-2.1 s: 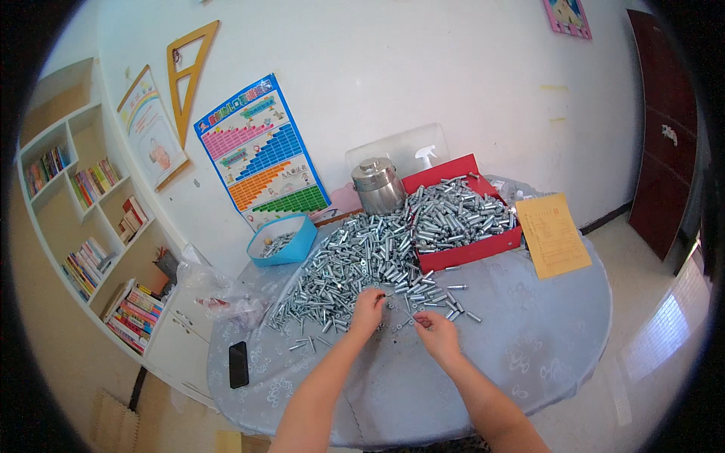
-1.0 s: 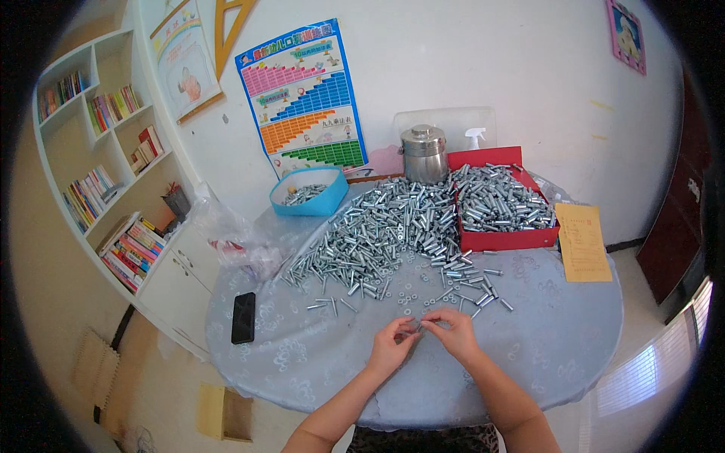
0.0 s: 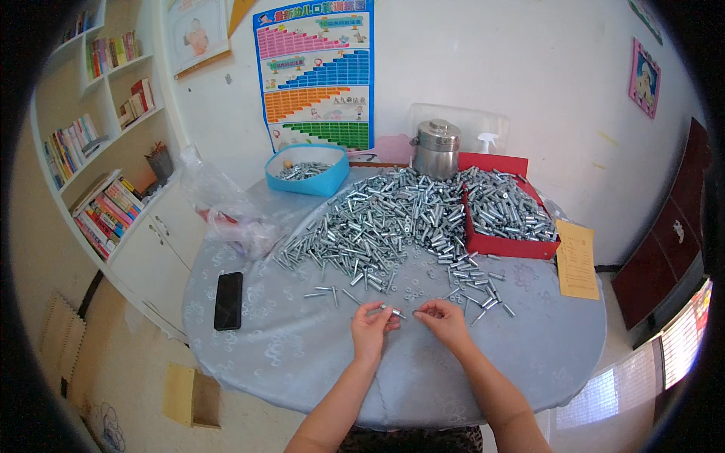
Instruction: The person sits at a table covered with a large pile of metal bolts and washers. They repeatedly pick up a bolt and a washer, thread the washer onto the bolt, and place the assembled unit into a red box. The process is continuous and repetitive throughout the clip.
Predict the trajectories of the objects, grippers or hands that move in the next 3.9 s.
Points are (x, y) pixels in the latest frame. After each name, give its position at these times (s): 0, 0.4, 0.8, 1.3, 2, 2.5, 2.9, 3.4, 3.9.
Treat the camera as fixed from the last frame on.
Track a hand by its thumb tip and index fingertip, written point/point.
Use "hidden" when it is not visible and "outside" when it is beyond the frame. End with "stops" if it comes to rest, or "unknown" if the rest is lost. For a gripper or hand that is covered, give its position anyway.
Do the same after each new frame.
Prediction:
silver bolt: (399, 315) (403, 316) (414, 315) stops
silver metal sleeve: (394, 311) (401, 316) (412, 316) stops
small metal nut: hidden hidden hidden hidden hidden hidden (433, 302) (431, 302) (422, 314)
left hand: (390, 309)/(383, 304) (395, 313)/(388, 312) (401, 318)/(400, 317) stops
right hand: (418, 315)/(420, 312) (418, 320)/(417, 314) (425, 315)/(424, 306) (436, 313)/(437, 307) (428, 312)/(428, 308) (425, 317)/(425, 311) (439, 306)/(441, 297) (434, 308)/(435, 299) (428, 316)/(429, 311)

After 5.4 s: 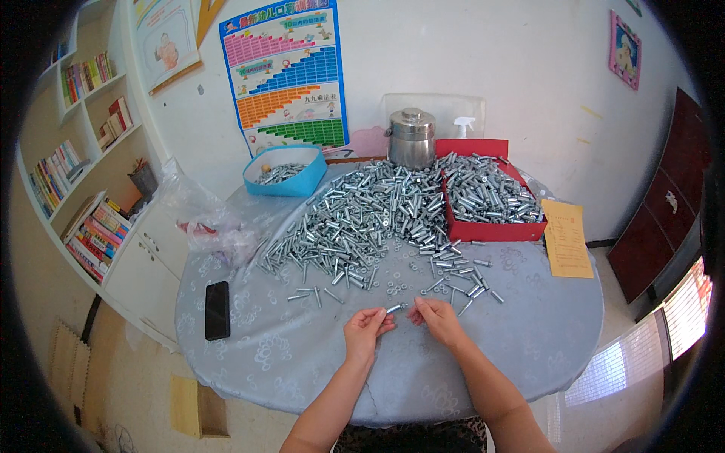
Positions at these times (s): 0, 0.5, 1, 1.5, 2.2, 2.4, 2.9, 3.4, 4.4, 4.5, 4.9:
silver bolt: (397, 307) (439, 267) (502, 187) hidden hidden hidden hidden hidden hidden hidden hidden
silver metal sleeve: (393, 309) (436, 265) (500, 185) hidden hidden hidden hidden hidden hidden hidden hidden
silver bolt: hidden hidden hidden hidden hidden hidden (405, 316) (398, 314) (382, 298) stops
silver metal sleeve: hidden hidden hidden hidden hidden hidden (413, 316) (415, 314) (378, 301) stops
left hand: (382, 311)/(383, 311) (384, 312)/(382, 301) (377, 309)/(377, 301) (376, 308)/(378, 303) (376, 307)/(378, 302) (378, 307)/(381, 302) (395, 317)/(396, 309) (387, 314)/(390, 310) (368, 305)/(370, 304) stops
right hand: (418, 301)/(409, 309) (445, 270)/(443, 266) (498, 189)/(502, 182) (477, 252)/(475, 244) (464, 282)/(466, 272) (465, 282)/(468, 273) (415, 322)/(416, 312) (420, 321)/(419, 309) (399, 277)/(403, 270) stops

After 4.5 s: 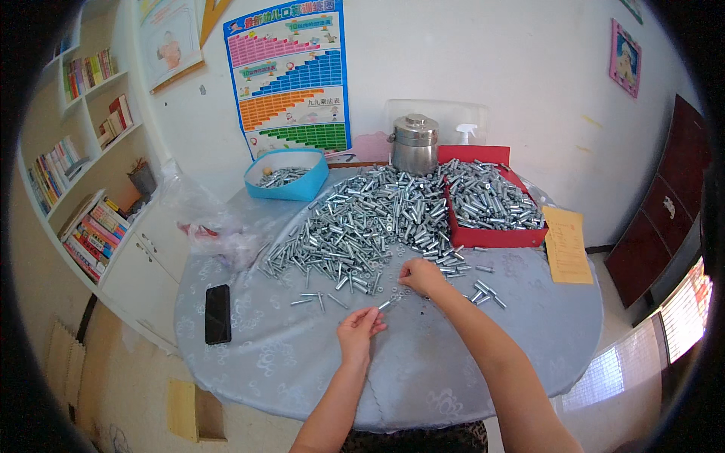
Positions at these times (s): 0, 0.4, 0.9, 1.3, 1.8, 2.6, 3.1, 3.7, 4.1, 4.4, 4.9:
silver bolt: (386, 304) (387, 303) (390, 303) (391, 304) (391, 305) (401, 311) (404, 312) (399, 309) (400, 310) stops
silver metal sleeve: (383, 306) (383, 306) (386, 306) (388, 306) (389, 306) (398, 312) (401, 313) (395, 311) (397, 312) stops
small metal washer: hidden hidden hidden hidden (411, 292) (408, 307) (409, 309) hidden hidden hidden hidden
small metal nut: hidden hidden hidden hidden hidden hidden hidden hidden (427, 299) (412, 306) (413, 310)
left hand: (374, 311)/(375, 309) (374, 311)/(375, 309) (377, 311)/(378, 309) (378, 311)/(378, 310) (380, 311)/(380, 311) (387, 317)/(389, 315) stops
right hand: (402, 282)/(406, 277) (402, 283)/(404, 277) (418, 295)/(419, 287) (419, 298)/(420, 291) (417, 297)/(417, 291) (414, 309)/(413, 306) (415, 311)/(412, 305) (445, 293)/(445, 285) (430, 303)/(430, 295) (417, 312)/(415, 301) (422, 303)/(417, 314)

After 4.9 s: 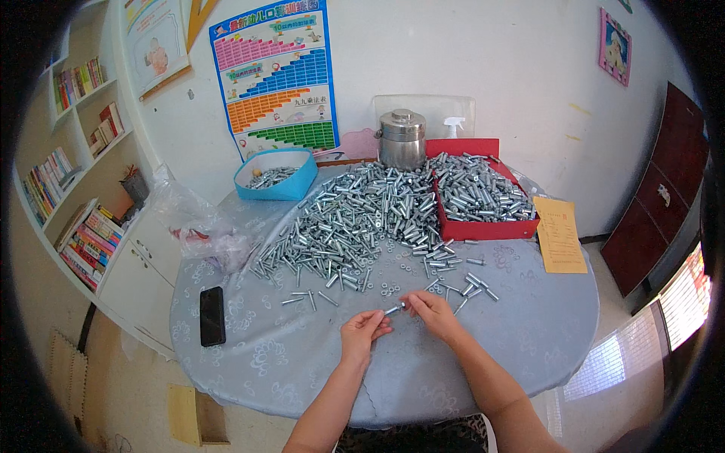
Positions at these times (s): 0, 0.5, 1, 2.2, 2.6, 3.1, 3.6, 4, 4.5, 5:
silver metal sleeve: (467, 290) (467, 290) (467, 290) (467, 290) (466, 288) (444, 296) (414, 320) (416, 314) (417, 312) (390, 309)
left hand: (379, 314)/(381, 313) (375, 312)/(377, 311) (381, 315)/(382, 309) (374, 310)/(378, 305) (374, 309)/(377, 306) (377, 311)/(381, 307) (397, 322)/(398, 311) (375, 311)/(377, 308) (384, 316)/(386, 313) (379, 314)/(380, 311)
right hand: (411, 298)/(408, 309) (411, 298)/(401, 305) (405, 304)/(399, 304) (497, 232)/(495, 223) (468, 290)/(465, 285) (443, 299)/(451, 293) (413, 326)/(414, 316) (413, 321)/(415, 313) (413, 319)/(416, 311) (407, 308)/(404, 304)

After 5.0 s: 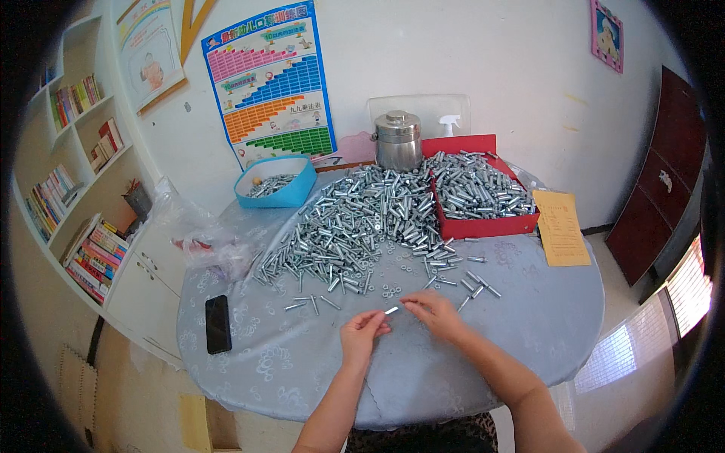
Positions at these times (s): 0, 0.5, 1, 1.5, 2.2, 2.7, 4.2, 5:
silver bolt: (394, 309) (376, 300) (377, 301) (378, 302) (390, 306) (384, 306) (393, 311) (390, 309)
silver metal sleeve: (391, 310) (372, 303) (373, 303) (375, 303) (387, 309) (381, 308) (389, 313) (387, 311)
left hand: (381, 315)/(382, 312) (362, 309)/(363, 307) unknown
right hand: (408, 308)/(406, 305) (394, 294)/(394, 287) (391, 300)/(393, 292) (390, 304)/(393, 295) (402, 307)/(401, 300) (397, 313)/(393, 304) (406, 312)/(403, 302) (412, 300)/(404, 313)

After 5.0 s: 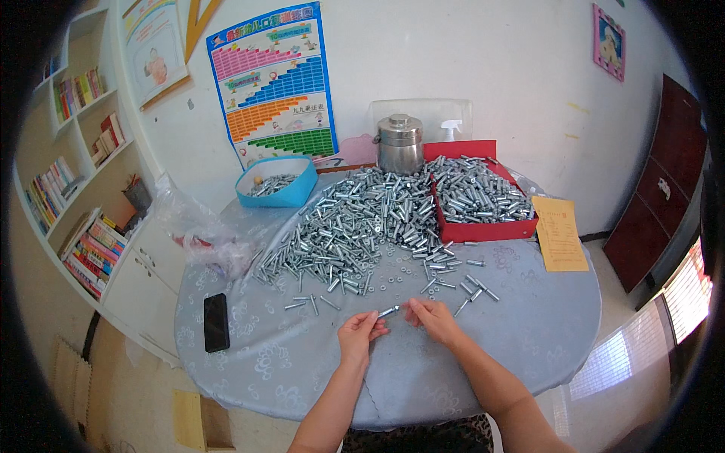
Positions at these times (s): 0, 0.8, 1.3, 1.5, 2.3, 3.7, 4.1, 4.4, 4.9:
silver bolt: (390, 310) (432, 268) (520, 199) hidden hidden hidden hidden hidden hidden
silver metal sleeve: (386, 313) (429, 267) (518, 198) hidden hidden hidden hidden hidden hidden
silver bolt: (461, 307) (461, 307) (461, 307) (461, 307) hidden (398, 315) (397, 317) stops
silver metal sleeve: (466, 289) (466, 289) (466, 289) (466, 289) (465, 297) (419, 307) (417, 313) (411, 321) (401, 320)
left hand: (374, 314)/(376, 314) (380, 315)/(380, 305) (376, 313)/(375, 306) (375, 314)/(376, 307) (373, 312)/(376, 308) (386, 321)/(389, 317) stops
right hand: (412, 302)/(403, 315) (442, 269)/(438, 269) (515, 200)/(517, 195) (513, 205)/(512, 198) (463, 301)/(465, 295) (414, 314)/(413, 305) (415, 319)/(413, 309) (407, 328)/(407, 318) (409, 319)/(409, 312)

